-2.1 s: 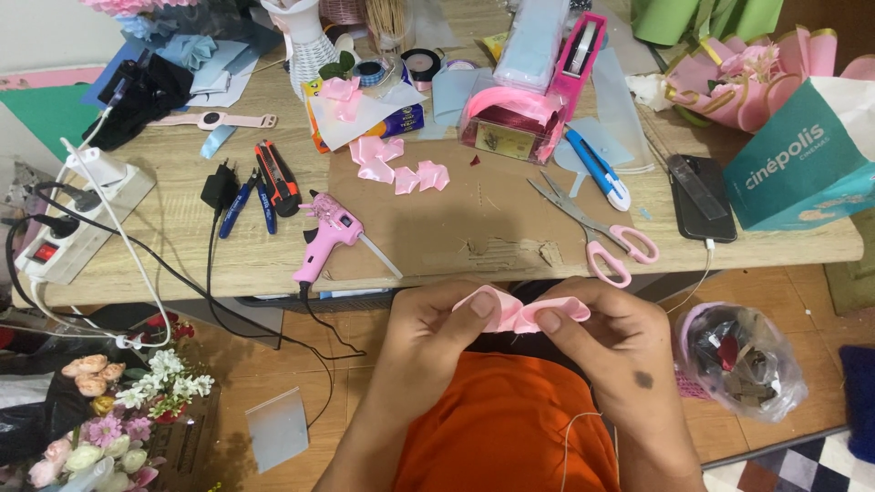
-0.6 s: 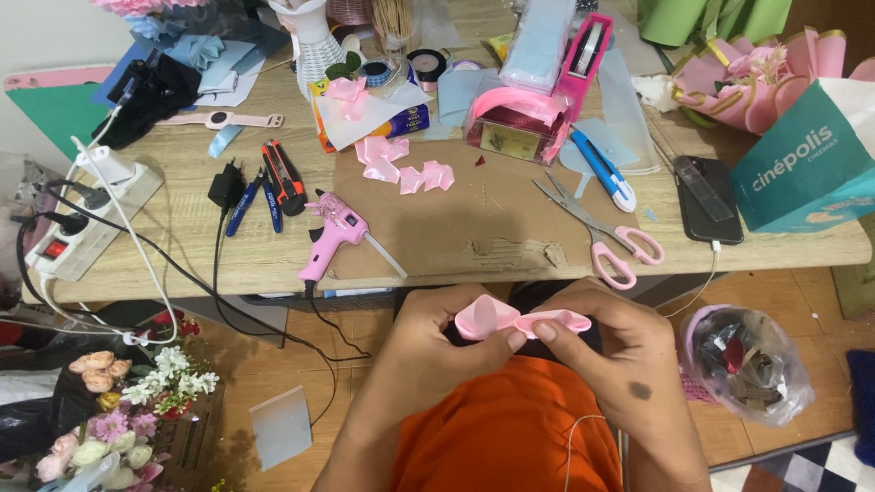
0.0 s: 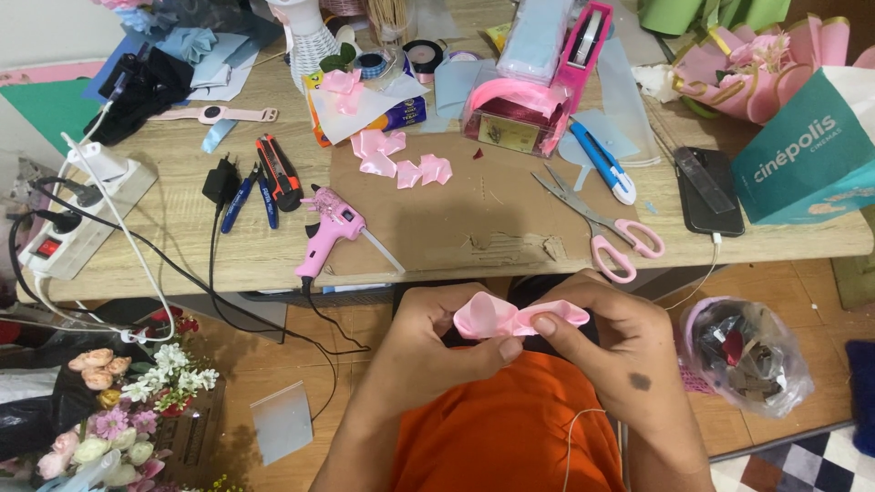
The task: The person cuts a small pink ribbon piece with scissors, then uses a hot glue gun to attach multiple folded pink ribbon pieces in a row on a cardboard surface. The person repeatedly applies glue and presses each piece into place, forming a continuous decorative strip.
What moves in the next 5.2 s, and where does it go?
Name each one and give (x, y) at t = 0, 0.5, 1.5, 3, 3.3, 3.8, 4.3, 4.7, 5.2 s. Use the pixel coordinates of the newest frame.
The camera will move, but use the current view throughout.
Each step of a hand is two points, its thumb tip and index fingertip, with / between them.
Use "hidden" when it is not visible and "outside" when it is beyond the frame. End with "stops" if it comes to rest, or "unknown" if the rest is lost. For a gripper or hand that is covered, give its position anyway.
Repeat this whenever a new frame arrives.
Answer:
strip of joined pink ribbon petals: (518, 318) (512, 320) (508, 294) (488, 189) (472, 198) (491, 197) (491, 184) (484, 203) (489, 189)
folded pink ribbon petal: (407, 174) (407, 174) (407, 174) (407, 174) (407, 174) (416, 177) (419, 184) (442, 205) (445, 196)
left hand: (521, 340)/(495, 347) (512, 334)/(485, 348) (507, 301)/(503, 309) (324, 212)/(329, 205) (359, 178)/(359, 170) (407, 170)/(402, 178) (411, 174)/(409, 165) (423, 198)/(434, 194) (404, 186)/(401, 172)
right hand: (534, 319)/(530, 316) (525, 322)/(519, 317) (510, 308)/(508, 308) (500, 182)/(491, 186) (484, 188)/(477, 189) (491, 184)/(492, 186) (499, 166)/(490, 167) (481, 187)/(483, 183) (486, 175)/(482, 168)

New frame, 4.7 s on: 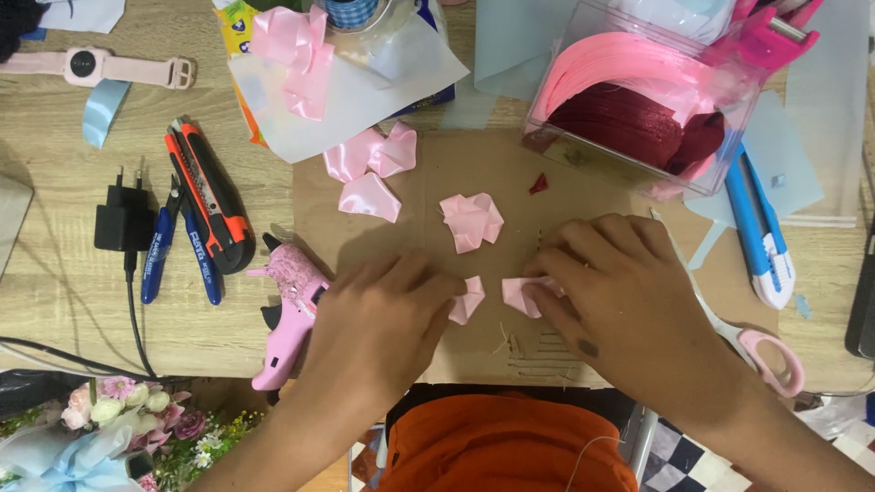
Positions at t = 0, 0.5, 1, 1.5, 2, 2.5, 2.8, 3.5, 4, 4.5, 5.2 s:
pink hot glue gun: (295, 301) (295, 301) (295, 301) (295, 301) (295, 301) (295, 301) (295, 301) (295, 301) (249, 349) (430, 394) (442, 378)
strip of joined pink ribbon petals: (533, 294) (547, 284) (568, 275) (550, 268) (543, 267) (514, 265) (456, 301) (435, 285) stops
folded pink ribbon petal: (466, 299) (472, 306) (472, 306) (509, 331) (534, 343) (550, 345) (528, 295) (516, 286) stops
left hand: (437, 301)/(455, 295) (405, 313)/(401, 288) (319, 335)/(274, 304) (510, 348)/(491, 326) (532, 286)/(528, 277) (509, 293)/(519, 283) (465, 339)/(477, 329) (386, 328)/(378, 301) (268, 350)/(269, 322) (445, 387)/(428, 390) (454, 376)/(433, 378)
right hand: (533, 287)/(538, 275) (546, 276)/(541, 264) (519, 335)/(523, 314) (553, 251)/(553, 229) (530, 352)/(549, 332) (569, 351)/(560, 338) (556, 313)/(538, 300) (532, 305)/(529, 301) (524, 307)/(513, 299) (525, 312)/(507, 298) (516, 311)/(517, 303)

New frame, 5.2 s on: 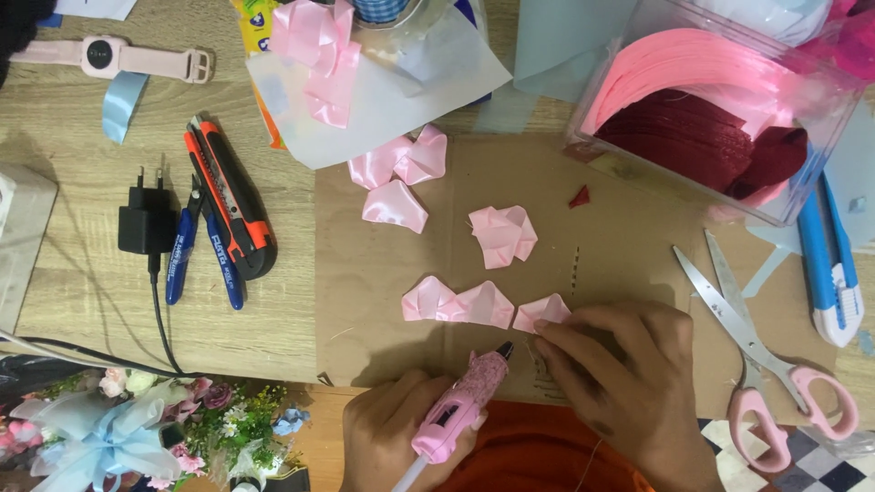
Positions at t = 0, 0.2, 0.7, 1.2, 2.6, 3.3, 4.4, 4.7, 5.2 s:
pink hot glue gun: (462, 403) (457, 406) (453, 396) (464, 392) (470, 393) (311, 315) stops
folded pink ribbon petal: (541, 313) (543, 315) (553, 307) (561, 309) (561, 309) (560, 314) (541, 317) stops
left hand: (475, 402)/(453, 401) (472, 406)/(453, 402) (459, 390)/(440, 404) (468, 389)/(451, 396) (474, 385)/(439, 422) (313, 359)/(273, 317) (482, 374)/(498, 330) (487, 372)/(500, 335) (502, 370)/(512, 338)
right hand: (543, 336)/(546, 331) (540, 332)/(539, 319) (541, 323)/(539, 318) (549, 334)/(516, 305) (549, 333)/(522, 309) (550, 326)/(568, 294) (529, 330)/(533, 331) stops

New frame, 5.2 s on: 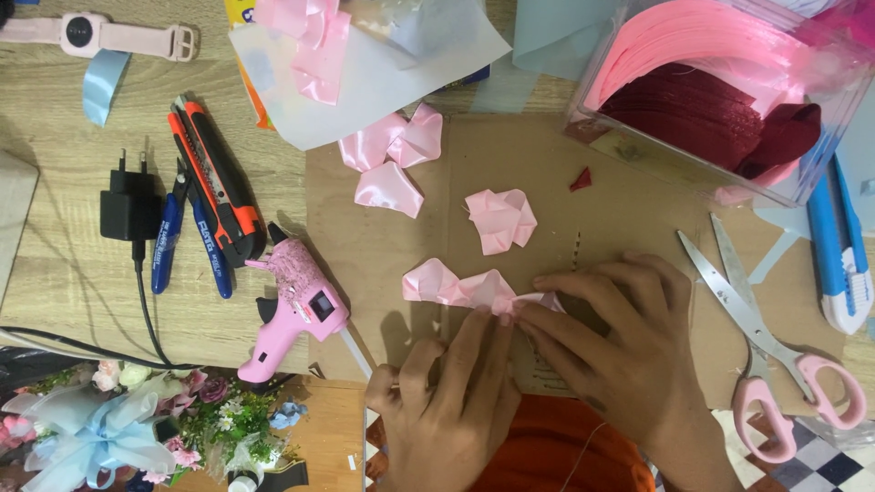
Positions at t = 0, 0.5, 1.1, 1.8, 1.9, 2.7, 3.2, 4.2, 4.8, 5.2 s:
strip of joined pink ribbon petals: (461, 288) (465, 292) (473, 295) (472, 292) (472, 292) (473, 293) (473, 291) (467, 285) (448, 276) (448, 276)
folded pink ribbon petal: (536, 302) (538, 305) (541, 313) (541, 307) (540, 307) (540, 305) (539, 303) (523, 299) (503, 281) (503, 281)
folded pink ribbon petal: (500, 221) (500, 221) (500, 221) (500, 221) (500, 221) (500, 221) (500, 221) (498, 222) (555, 310) (552, 299)
left hand: (493, 355)/(503, 321) (497, 354)/(502, 320) (468, 377)/(475, 405) (470, 372)/(472, 402) (468, 372)/(472, 402) (475, 379)/(476, 404) (472, 400)/(487, 409) (533, 380)/(500, 365) (435, 367)/(420, 365) (284, 379)/(266, 320)
right hand: (529, 312)/(528, 315) (533, 320)/(534, 316) (525, 330)/(519, 320) (518, 342)/(513, 329) (519, 340)/(512, 327) (526, 342)/(509, 320) (522, 340)/(506, 319) (510, 239)/(524, 218) (570, 310)/(548, 287) (574, 294)/(563, 271)

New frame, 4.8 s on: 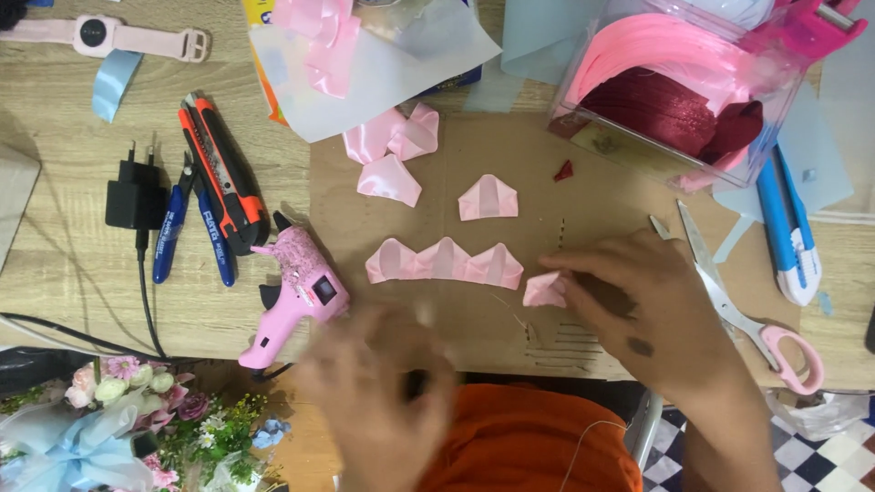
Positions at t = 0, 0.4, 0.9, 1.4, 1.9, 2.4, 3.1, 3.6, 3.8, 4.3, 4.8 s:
pink hot glue gun: (304, 288) (304, 288) (306, 282) (426, 383) (483, 338) (480, 333) (486, 330) (482, 334) (482, 340) (483, 330) (484, 327)
folded pink ribbon petal: (545, 290) (542, 282) (545, 282) (558, 276) (553, 277) (576, 270) stops
left hand: (438, 338)/(424, 335) (290, 360)/(274, 301) (309, 331)/(275, 274) (430, 377)/(417, 356) (494, 344)/(472, 329) (494, 343)/(468, 332) (498, 342)/(471, 332) (493, 351)/(465, 341) (493, 352)/(463, 349) (496, 344)/(469, 336) (497, 339)/(471, 328)
right hand: (560, 282)/(539, 264) (563, 272)/(552, 252) (568, 272)/(551, 261) (540, 289)/(535, 279) (547, 287)/(552, 279) (561, 294)/(528, 259) (561, 293)/(529, 260) (557, 289)/(533, 260) (557, 288)/(536, 264) (557, 292)/(532, 259) (559, 289)/(536, 256)

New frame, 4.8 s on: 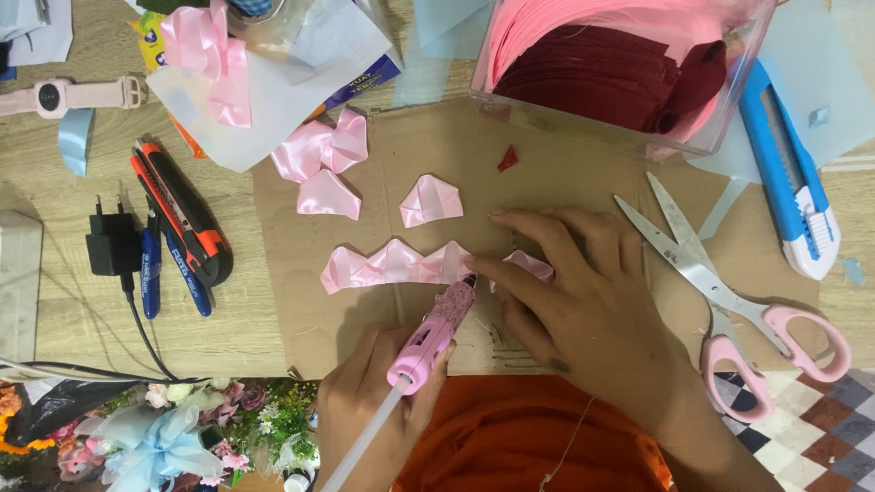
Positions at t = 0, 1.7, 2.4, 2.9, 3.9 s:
pink hot glue gun: (431, 338) (224, 345) (305, 310) (288, 313) (266, 315)
folded pink ribbon petal: (526, 267) (507, 267) (504, 274) (499, 276) (505, 266)
left hand: (442, 350)/(421, 338) (252, 367)/(192, 348) (309, 314)/(235, 291) (324, 316)/(205, 298) (483, 314)/(468, 290)
right hand: (505, 291)/(472, 261) (513, 283)/(503, 256) (494, 277)/(489, 266) (489, 270)/(485, 264) (493, 268)/(487, 244)

